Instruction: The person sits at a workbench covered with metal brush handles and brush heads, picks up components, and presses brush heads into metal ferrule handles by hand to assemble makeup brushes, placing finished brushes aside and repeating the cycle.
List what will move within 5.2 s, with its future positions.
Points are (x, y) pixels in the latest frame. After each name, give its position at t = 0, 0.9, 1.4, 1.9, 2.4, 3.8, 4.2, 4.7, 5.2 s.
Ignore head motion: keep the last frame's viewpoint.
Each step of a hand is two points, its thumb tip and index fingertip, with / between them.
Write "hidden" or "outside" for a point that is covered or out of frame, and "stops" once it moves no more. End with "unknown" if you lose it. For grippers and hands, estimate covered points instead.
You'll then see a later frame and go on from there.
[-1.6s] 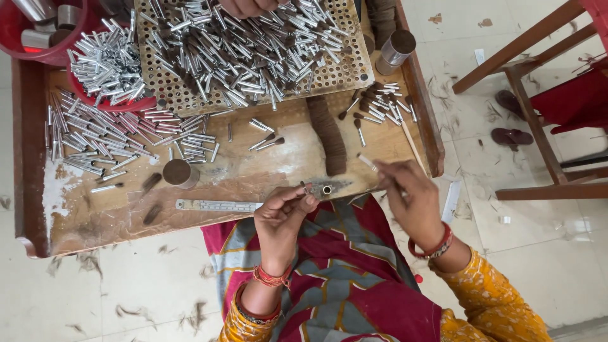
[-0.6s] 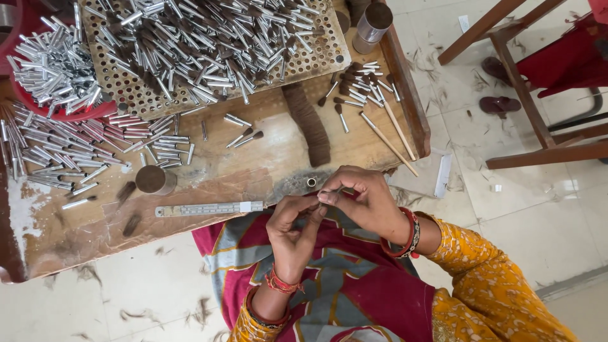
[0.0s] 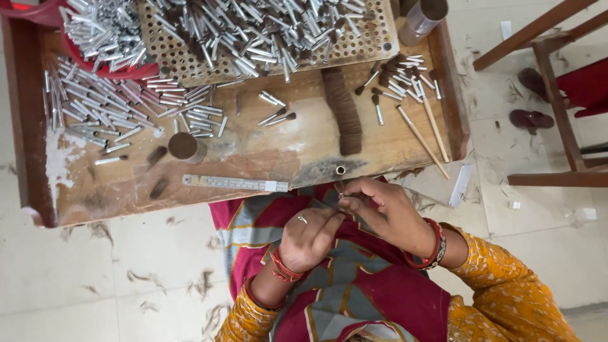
silver brush ferrule: (342, 196) (297, 193) (294, 191) (300, 204) (315, 209) hidden hidden hidden hidden
tuft of brown bristles: hidden hidden hidden hidden hidden (352, 146) (359, 156) (357, 165) (353, 178)
left hand: (330, 222)/(336, 213) (267, 204)/(261, 187) (266, 204)/(262, 186) (301, 213)/(293, 204) (320, 220)/(317, 213) (342, 148)/(344, 138) (351, 158)/(346, 147) (350, 157)/(344, 143) (321, 164)/(311, 158)
right hand: (345, 205)/(344, 198) (307, 199)/(299, 192) (303, 199)/(296, 191) (304, 214)/(310, 205) (324, 208)/(320, 203) (377, 173)/(360, 159) (364, 173)/(362, 163) (367, 182)/(366, 177) (367, 188)/(356, 173)

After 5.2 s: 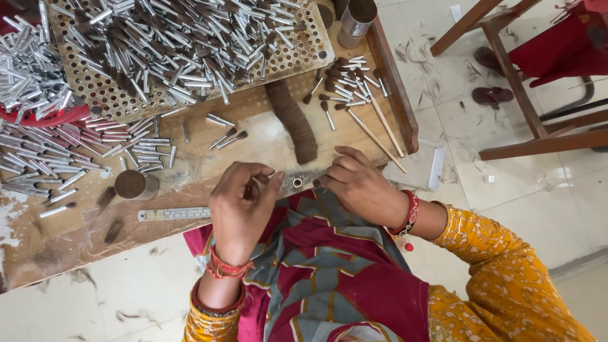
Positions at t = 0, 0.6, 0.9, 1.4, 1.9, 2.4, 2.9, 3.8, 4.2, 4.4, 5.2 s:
small brass shaping cup: (297, 182) (297, 182) (297, 182) (297, 182) (304, 184) (305, 186) (303, 187) (312, 184) (310, 182) (308, 182) (317, 187)
tuft of brown bristles: (320, 184) (319, 209) (325, 216) (318, 216) (315, 182) (309, 187) (305, 187) (313, 183) (312, 180) (310, 180) (318, 186)
left hand: (281, 178)/(269, 174) (313, 212)/(313, 202) (313, 213)/(315, 213) (314, 216)/(317, 216) (300, 190)/(295, 176) (301, 192)/(301, 181) (300, 197)/(285, 175) (244, 196)/(236, 188) (239, 207)/(222, 201) (235, 204)/(217, 197) (315, 201)/(298, 185)
right hand: (336, 192)/(322, 179) (331, 218)/(326, 206) (327, 226)/(319, 206) (326, 215)/(320, 210) (327, 181)/(321, 177) (317, 188)/(310, 176) (316, 207)/(303, 181) (317, 192)/(313, 179) (315, 188)/(308, 174) (314, 190)/(306, 177) (322, 192)/(313, 180)

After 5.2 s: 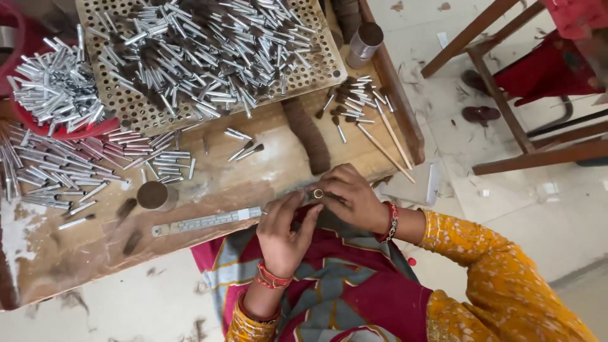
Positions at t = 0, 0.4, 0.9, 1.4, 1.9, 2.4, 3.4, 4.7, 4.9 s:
silver brush ferrule: hidden hidden hidden hidden hidden (307, 222) hidden (301, 211) (311, 222)
tuft of brown bristles: (318, 194) (313, 193) (311, 193) (309, 192) (316, 188) (315, 210) (311, 224) (317, 211) (313, 215)
left hand: (316, 207)/(300, 191) (319, 203)/(304, 188) (313, 201)/(302, 193) (306, 202)/(301, 193) (315, 203)/(304, 192) (305, 217)/(317, 216) (312, 228)/(314, 225) (303, 220)/(299, 196) (302, 219)/(300, 206)
right hand: (322, 200)/(314, 188) (320, 202)/(312, 188) (320, 202)/(313, 189) (313, 203)/(307, 189) (322, 185)/(319, 183) (326, 213)/(320, 207) (328, 234)/(316, 221) (332, 219)/(326, 212) (332, 224)/(326, 218)

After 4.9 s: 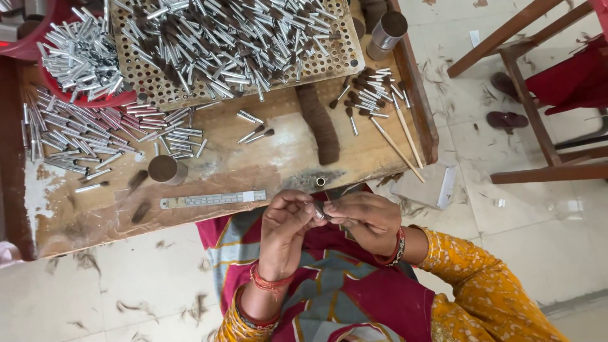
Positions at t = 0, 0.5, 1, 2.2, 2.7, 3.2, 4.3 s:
silver brush ferrule: (319, 213) (325, 216) (321, 213) (324, 210) (326, 212) (322, 208) (292, 182)
tuft of brown bristles: (321, 206) (325, 211) (323, 213) (333, 210) (333, 213) (327, 207) (305, 187)
left hand: (310, 210)/(309, 197) (312, 210)/(313, 207) (312, 208)/(310, 206) (315, 211)/(310, 204) (315, 211)/(314, 207) (312, 209)/(310, 204) (294, 188)/(294, 177)
right hand: (340, 217)/(334, 210) (340, 217)/(334, 210) (335, 217)/(328, 208) (342, 224)/(334, 201) (341, 222)/(335, 204) (334, 228)/(332, 198) (394, 143)/(397, 123)

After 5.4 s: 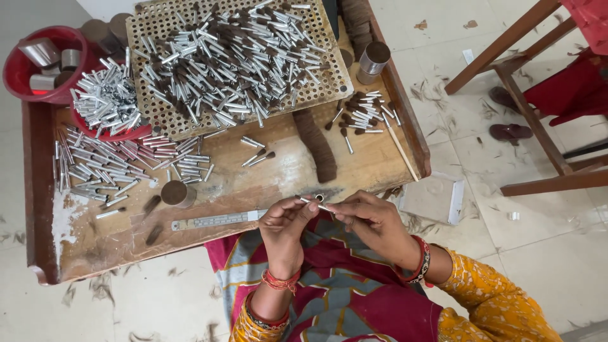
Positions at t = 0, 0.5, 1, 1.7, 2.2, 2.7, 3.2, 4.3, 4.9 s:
thin wooden stick: (356, 219) (385, 162) stops
silver brush ferrule: (310, 201) (325, 199) hidden hidden (304, 217) (284, 216) (274, 218) (355, 140) (355, 140)
tuft of brown bristles: hidden hidden hidden hidden hidden (274, 216) (265, 218) (345, 131) (345, 131)
left hand: (312, 208)/(305, 201) (323, 209)/(319, 202) (306, 219)/(302, 214) (313, 217)/(303, 205) (289, 236)/(287, 228) (261, 230)/(252, 212) (262, 230)/(254, 212) (327, 172)/(330, 166) (330, 184)/(324, 174)
right hand: (351, 219)/(332, 205) (349, 186)/(344, 175) (340, 211)/(338, 207) (340, 213)/(337, 205) (313, 223)/(311, 217) (298, 222)/(289, 214) (289, 225)/(280, 218) (355, 194)/(339, 185) (342, 195)/(339, 188)

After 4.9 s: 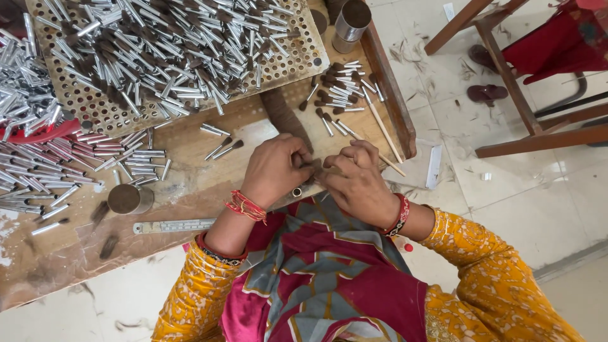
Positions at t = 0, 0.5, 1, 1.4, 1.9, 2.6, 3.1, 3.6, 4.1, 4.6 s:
tuft of brown bristles: (316, 166) (315, 180) (313, 188) (312, 207) (322, 219) (311, 188) (305, 188) (301, 190) (302, 194) (297, 188)
left hand: (310, 172)/(302, 160) (309, 168)/(301, 156) (267, 179)/(256, 176) (304, 218)/(301, 204) (314, 219)/(316, 220) (298, 198)/(288, 183) (296, 195)/(295, 184) (296, 200)/(285, 183) (296, 206)/(281, 179) (220, 197)/(209, 193)
right hand: (324, 185)/(320, 178) (329, 194)/(325, 189) (331, 197)/(317, 186) (327, 213)/(323, 204) (327, 230)/(318, 209) (326, 192)/(321, 188) (316, 189)/(308, 181) (312, 207)/(298, 182) (308, 208)/(299, 185) (302, 198)/(297, 186)

